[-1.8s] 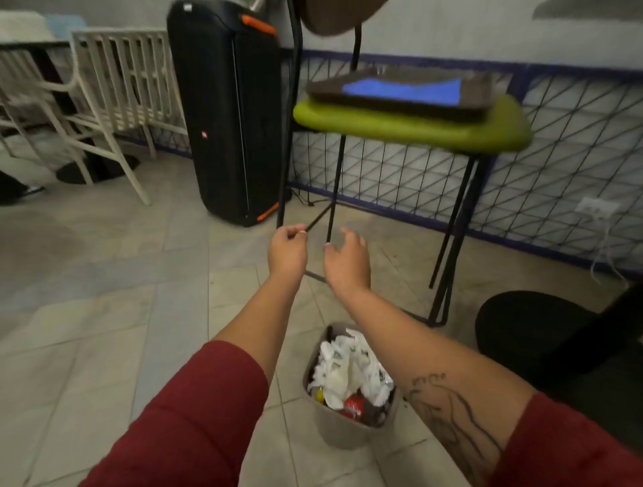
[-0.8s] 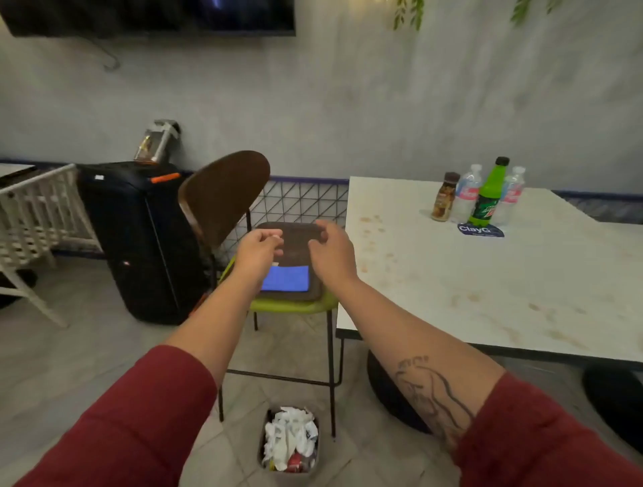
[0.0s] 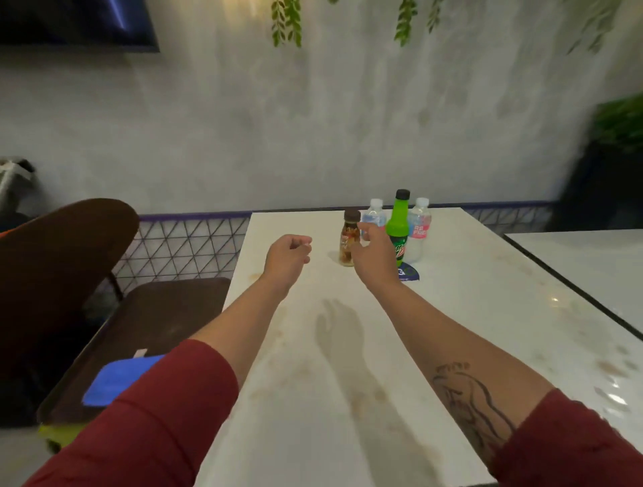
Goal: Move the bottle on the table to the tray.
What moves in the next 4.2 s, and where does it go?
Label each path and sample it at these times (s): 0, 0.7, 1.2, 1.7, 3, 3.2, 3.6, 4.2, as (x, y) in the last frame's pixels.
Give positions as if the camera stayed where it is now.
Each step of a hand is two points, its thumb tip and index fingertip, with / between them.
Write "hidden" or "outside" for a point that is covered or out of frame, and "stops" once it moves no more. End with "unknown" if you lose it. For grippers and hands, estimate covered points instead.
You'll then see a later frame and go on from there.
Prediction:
small brown coffee bottle: (349, 239) (349, 239) (345, 244) (225, 219) (128, 310) stops
clear water bottle with pink label: (374, 219) (374, 219) (363, 234) (245, 216) (149, 303) stops
left hand: (305, 244)/(310, 240) (355, 222)/(346, 201) (348, 226)/(346, 209) (228, 205)/(224, 183) (123, 302)/(122, 278) (119, 295)/(114, 264) (182, 231)/(178, 210) (367, 228)/(358, 207)
right hand: (358, 239)/(359, 223) (367, 216)/(373, 189) (362, 208)/(364, 197) (242, 183)/(244, 171) (143, 282)/(135, 266) (143, 285)/(140, 257) (210, 228)/(214, 202) (411, 213)/(420, 190)

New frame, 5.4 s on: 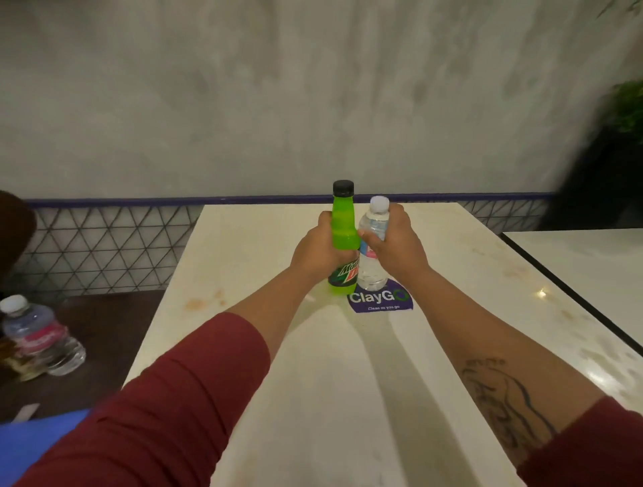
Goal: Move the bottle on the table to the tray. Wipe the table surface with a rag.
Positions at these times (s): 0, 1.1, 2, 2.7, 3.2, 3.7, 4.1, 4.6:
green soda bottle: (344, 238) (55, 317) (71, 333) stops
clear water bottle with pink label: (374, 245) (88, 322) (107, 337) (114, 336) stops
blue rag: (35, 442) (35, 442) (35, 442) (15, 457) outside (133, 377) (184, 396) (238, 310)
left hand: (359, 250)/(338, 220) (66, 334)/(50, 297) (61, 347)/(49, 320) (2, 447)/outside outside (112, 356)/(109, 342) (147, 360)/(143, 340) (96, 365)/(124, 349)
right hand: (360, 227)/(379, 205) (65, 311)/(97, 287) (77, 339)/(125, 299) (64, 424)/(104, 402) (47, 397)/(75, 383) (183, 337)/(205, 322) (221, 390)/(232, 348) (216, 314)/(213, 291)

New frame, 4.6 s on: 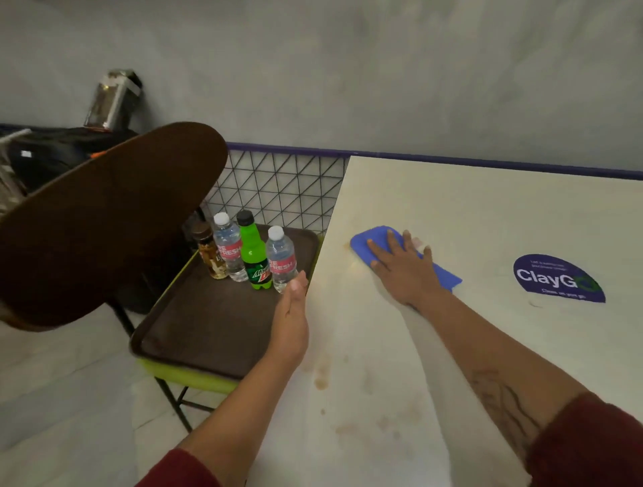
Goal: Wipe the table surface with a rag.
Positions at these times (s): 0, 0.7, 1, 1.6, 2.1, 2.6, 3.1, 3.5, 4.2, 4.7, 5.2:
blue rag: (400, 260) (413, 246) (356, 249) (369, 310) (420, 399) (373, 466) (339, 459) outside outside outside outside
left hand: (293, 279)/(303, 272) (301, 274)/(303, 266) (287, 274)/(299, 267) (268, 289)/(283, 278) (274, 294)/(294, 278) (281, 290)/(304, 284) (332, 330)/(329, 312) (408, 432)/(408, 390) (412, 447)/(401, 404) stops
right hand: (374, 260)/(370, 239) (388, 241)/(387, 222) (327, 250)/(324, 231) (343, 296)/(346, 270) (398, 355)/(419, 323) (360, 419)/(369, 361) (315, 395)/(325, 349) (509, 438)/(518, 389) (604, 476)/(611, 422) outside/(607, 486) (491, 437)/(495, 384)

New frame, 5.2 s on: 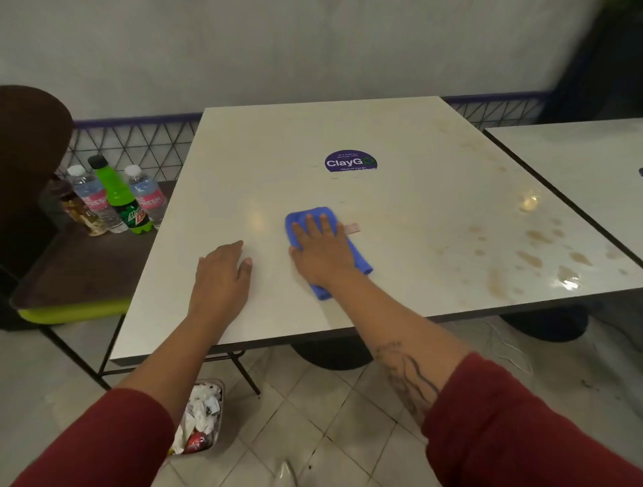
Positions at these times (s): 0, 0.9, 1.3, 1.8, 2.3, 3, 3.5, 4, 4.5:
blue rag: (323, 251) (287, 243) (420, 272) (390, 236) (480, 225) (508, 251) (453, 255) (561, 240) (521, 264)
left hand: (245, 259)/(238, 243) (241, 218)/(244, 209) (315, 234)/(320, 226) (342, 232)/(347, 221) (369, 234)/(371, 224) (412, 240)/(410, 230) (418, 237)/(417, 230) (417, 237)/(421, 230) (459, 217)/(463, 209)
right hand: (295, 245)/(299, 219) (255, 242)/(256, 217) (393, 262)/(389, 239) (362, 230)/(365, 206) (453, 215)/(456, 195) (482, 246)/(469, 222) (422, 256)/(414, 227) (530, 228)/(527, 207) (493, 256)/(485, 230)

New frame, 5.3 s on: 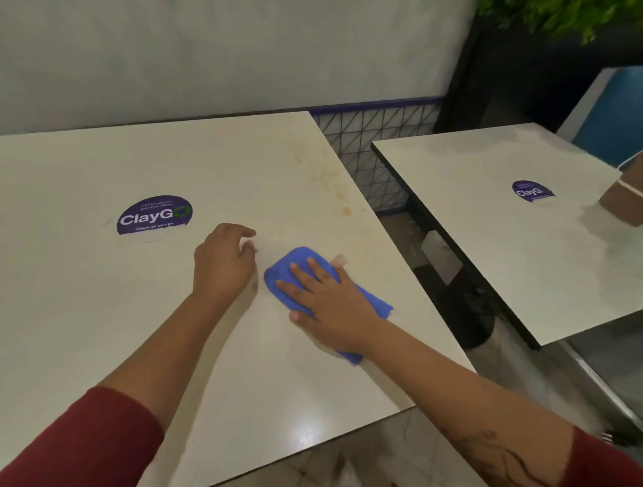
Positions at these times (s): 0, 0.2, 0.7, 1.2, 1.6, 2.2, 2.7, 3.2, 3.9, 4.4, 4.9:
blue rag: (323, 301) (371, 265) (287, 228) (358, 268) (335, 186) (333, 235) (303, 156) (320, 218) (305, 192) (264, 153) (322, 139)
left hand: (246, 243)/(251, 233) (251, 237)/(256, 228) (221, 249)/(224, 239) (244, 233)/(249, 224) (234, 219)/(235, 209) (243, 201)/(240, 194) (213, 231)/(212, 220) (232, 210)/(231, 201) (246, 208)/(241, 202) (243, 200)/(230, 185) (240, 206)/(237, 205)
right hand: (290, 312)/(281, 279) (341, 263)/(334, 238) (255, 232)/(254, 209) (327, 264)/(317, 240) (310, 183)/(312, 168) (322, 246)/(294, 237) (279, 153)/(278, 144) (314, 228)/(283, 224) (293, 208)/(273, 193) (252, 159)/(237, 151) (310, 144)/(307, 132)

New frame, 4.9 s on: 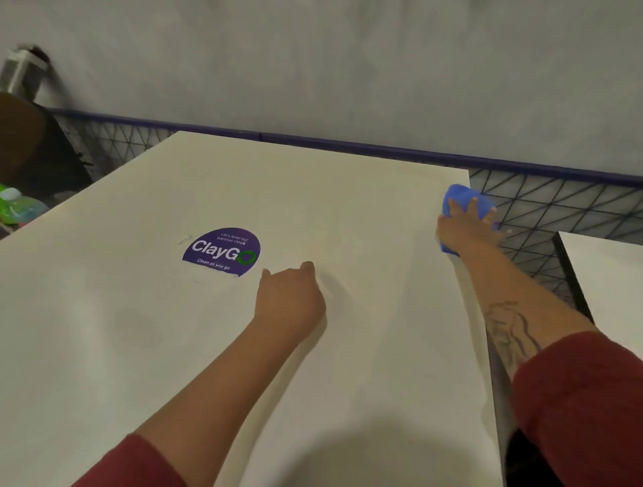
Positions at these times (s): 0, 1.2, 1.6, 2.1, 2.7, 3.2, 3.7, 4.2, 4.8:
blue rag: (467, 218) (301, 330) (81, 433) outside outside (103, 394) outside outside outside
left hand: (300, 282)/(301, 277) (18, 307)/(55, 282) (6, 333)/(51, 314) outside/(29, 388) outside outside outside outside outside
right hand: (445, 220)/(450, 201) (246, 332)/(297, 291) outside/(97, 371) outside outside/(115, 476) (44, 380)/(130, 347) outside outside outside

